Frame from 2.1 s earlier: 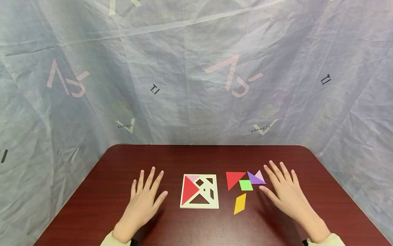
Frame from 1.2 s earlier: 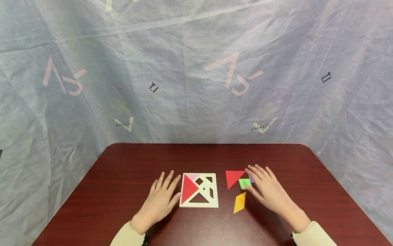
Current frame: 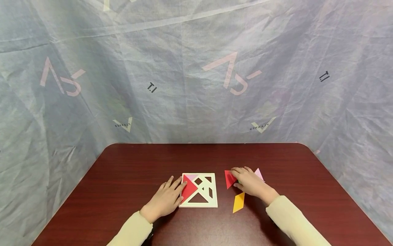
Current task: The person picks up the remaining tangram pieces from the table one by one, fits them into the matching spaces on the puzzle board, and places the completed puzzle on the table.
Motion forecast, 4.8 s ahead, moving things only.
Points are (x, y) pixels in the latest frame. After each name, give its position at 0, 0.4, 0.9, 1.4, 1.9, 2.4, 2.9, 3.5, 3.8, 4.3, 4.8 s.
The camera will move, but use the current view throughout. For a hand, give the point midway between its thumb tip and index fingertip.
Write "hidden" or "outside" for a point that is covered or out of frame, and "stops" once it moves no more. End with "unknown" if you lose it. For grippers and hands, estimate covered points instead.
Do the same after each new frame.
large red triangle tangram piece: (231, 177) (231, 177) (231, 177) (231, 177) (231, 177) (231, 178) (231, 177) (226, 173) (220, 174) (212, 171) (209, 172)
right hand: (232, 179) (230, 178) (228, 177) (229, 176) (230, 174) (231, 171) (232, 169) (227, 166) (223, 167) (218, 168) (215, 169)

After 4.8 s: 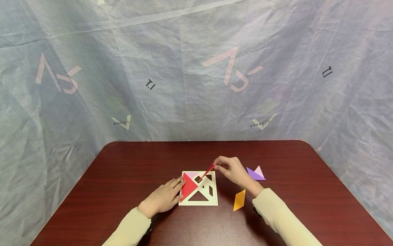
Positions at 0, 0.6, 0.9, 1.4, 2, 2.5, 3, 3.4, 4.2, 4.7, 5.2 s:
large red triangle tangram piece: (209, 171) (209, 174) (208, 179) (205, 187) (200, 193) (199, 194) (199, 196) stops
right hand: (215, 168) (213, 170) (212, 171) (205, 178) (198, 184) (197, 185) (196, 186) (196, 189) (198, 191) stops

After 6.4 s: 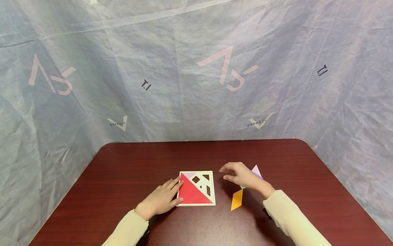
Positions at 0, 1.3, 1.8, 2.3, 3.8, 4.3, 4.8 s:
yellow parallelogram tangram piece: (237, 200) (237, 200) (235, 198) (235, 198) (235, 194) (231, 190) (227, 185)
right hand: (223, 175) (237, 196) (237, 201) (237, 201) (236, 194) (234, 190) (230, 184)

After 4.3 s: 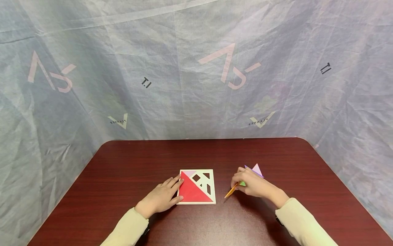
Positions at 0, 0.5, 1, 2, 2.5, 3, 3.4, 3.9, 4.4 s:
yellow parallelogram tangram piece: (232, 191) (227, 185) (223, 181) (219, 182) (215, 182) (213, 182) (211, 185) (210, 186) (210, 188)
right hand: (235, 189) (231, 184) (225, 180) (219, 177) (215, 177) (211, 175) (209, 176) (209, 178) (209, 181)

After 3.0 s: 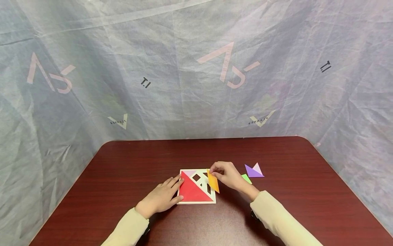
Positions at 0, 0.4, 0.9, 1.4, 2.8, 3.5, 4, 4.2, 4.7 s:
yellow parallelogram tangram piece: (213, 182) (211, 184) (210, 185) (209, 188) stops
right hand: (211, 174) (209, 176) (209, 177) (209, 180) (210, 185) (209, 186) (211, 189) (211, 189) (218, 182)

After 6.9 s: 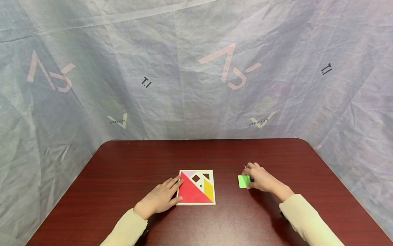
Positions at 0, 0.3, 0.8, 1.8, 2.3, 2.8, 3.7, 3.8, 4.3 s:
green square tangram piece: (244, 181) (244, 181) (244, 181) (229, 174) (217, 174) (207, 174) (197, 175) stops
right hand: (246, 183) (246, 181) (246, 176) (232, 173) (219, 170) (210, 169) (200, 170) (200, 170) (199, 173)

